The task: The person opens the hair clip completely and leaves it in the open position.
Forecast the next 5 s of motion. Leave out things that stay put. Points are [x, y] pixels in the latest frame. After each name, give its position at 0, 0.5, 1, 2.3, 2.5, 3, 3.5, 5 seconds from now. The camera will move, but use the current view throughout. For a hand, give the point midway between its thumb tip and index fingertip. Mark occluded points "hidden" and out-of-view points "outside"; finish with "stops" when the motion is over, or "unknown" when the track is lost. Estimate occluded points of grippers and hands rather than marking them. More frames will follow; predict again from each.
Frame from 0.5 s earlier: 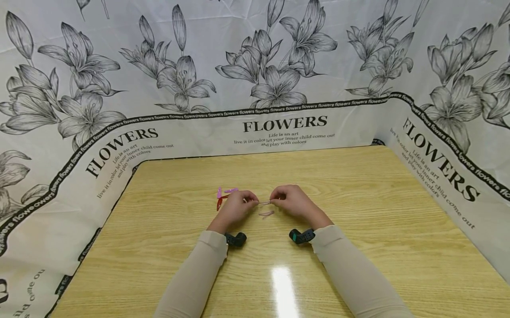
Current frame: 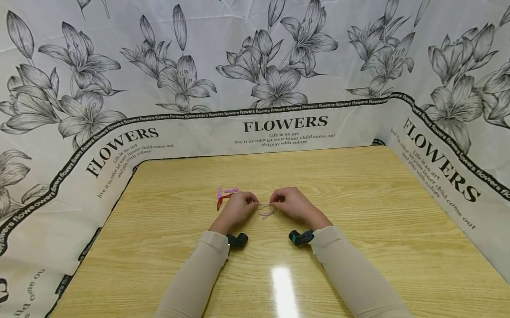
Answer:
left hand: [267, 204] [266, 206] [267, 206] [266, 206] [266, 206] [266, 205] [262, 203] [236, 202]

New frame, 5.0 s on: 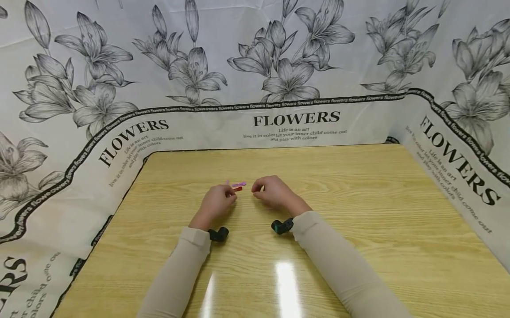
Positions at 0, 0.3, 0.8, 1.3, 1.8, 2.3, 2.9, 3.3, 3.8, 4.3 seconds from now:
left hand: [244, 197] [238, 197] [231, 201] [230, 203] [231, 203] [233, 202] [233, 202] [232, 201] stops
right hand: [261, 193] [255, 192] [247, 193] [242, 193] [239, 194] [237, 194] stops

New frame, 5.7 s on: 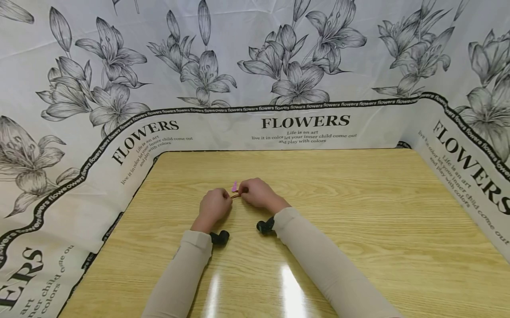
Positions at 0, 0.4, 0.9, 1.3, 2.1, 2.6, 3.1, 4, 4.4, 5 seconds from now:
red snap hair clip: [235, 195] [238, 194] [242, 191] [245, 189] [254, 188] [259, 189] [264, 189] [271, 188] stops
left hand: [237, 200] [239, 197] [244, 193] [246, 191] [255, 190] [261, 190] [265, 191] [272, 190] stops
right hand: [249, 194] [252, 192] [256, 190] [259, 188] [267, 187] [272, 189] [278, 190] [285, 189] stops

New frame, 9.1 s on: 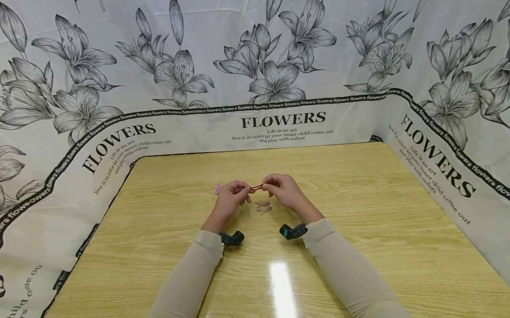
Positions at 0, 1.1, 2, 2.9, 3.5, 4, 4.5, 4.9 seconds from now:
red snap hair clip: [256, 188] [254, 194] [252, 199] [251, 203] [251, 205] stops
left hand: [259, 188] [257, 196] [255, 203] [254, 209] stops
right hand: [271, 185] [267, 188] [263, 193] [260, 198] stops

